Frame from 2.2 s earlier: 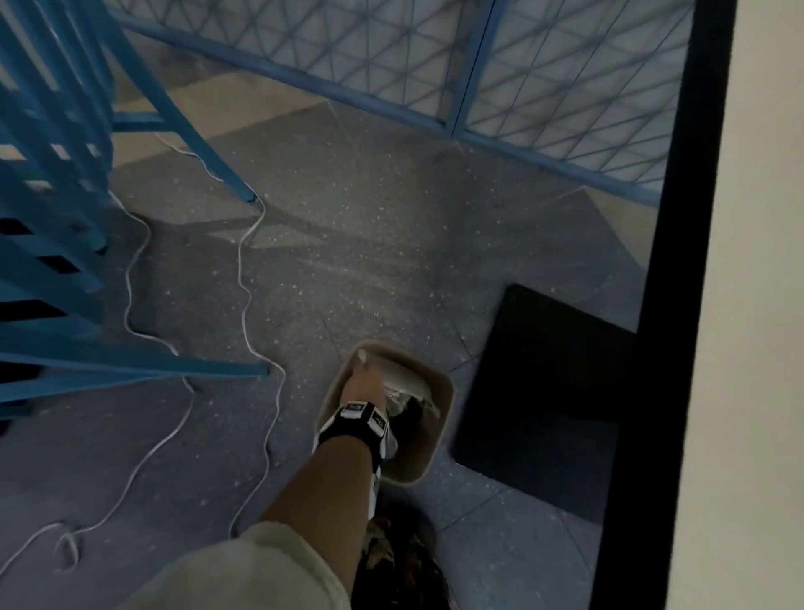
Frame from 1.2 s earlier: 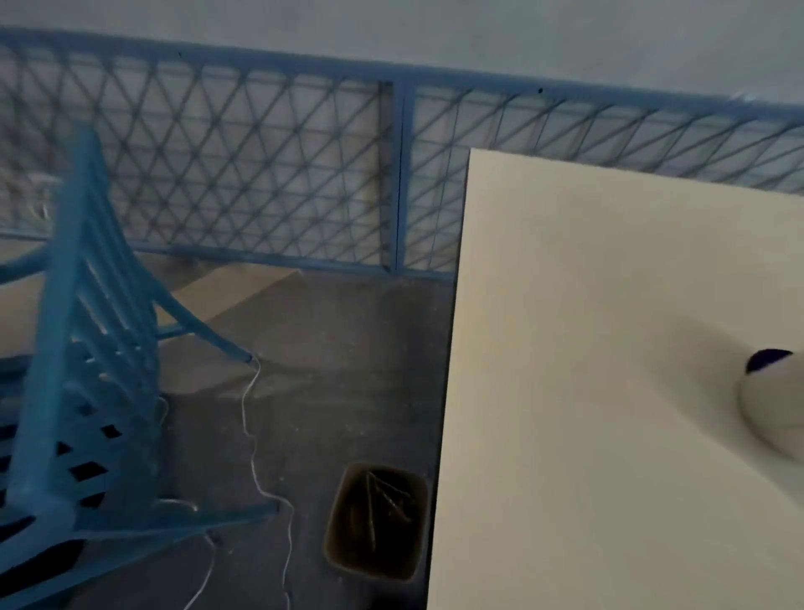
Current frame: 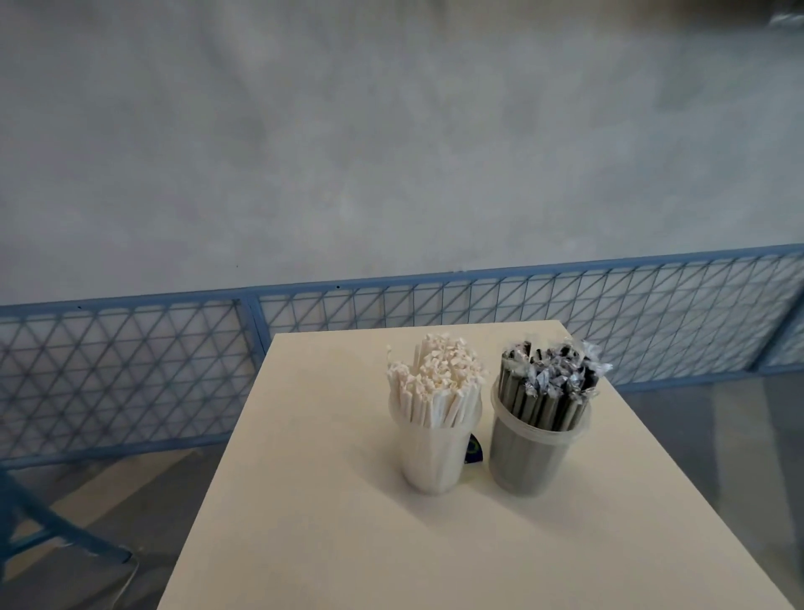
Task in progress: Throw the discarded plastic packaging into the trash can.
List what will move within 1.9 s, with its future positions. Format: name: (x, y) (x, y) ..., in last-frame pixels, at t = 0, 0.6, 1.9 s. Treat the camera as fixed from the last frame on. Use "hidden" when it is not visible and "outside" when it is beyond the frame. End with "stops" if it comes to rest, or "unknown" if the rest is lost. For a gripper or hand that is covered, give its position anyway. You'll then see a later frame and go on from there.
cup of white paper-wrapped straws: (435, 415) (435, 415) (392, 338)
cup of black plastic-wrapped straws: (538, 418) (538, 418) (472, 329)

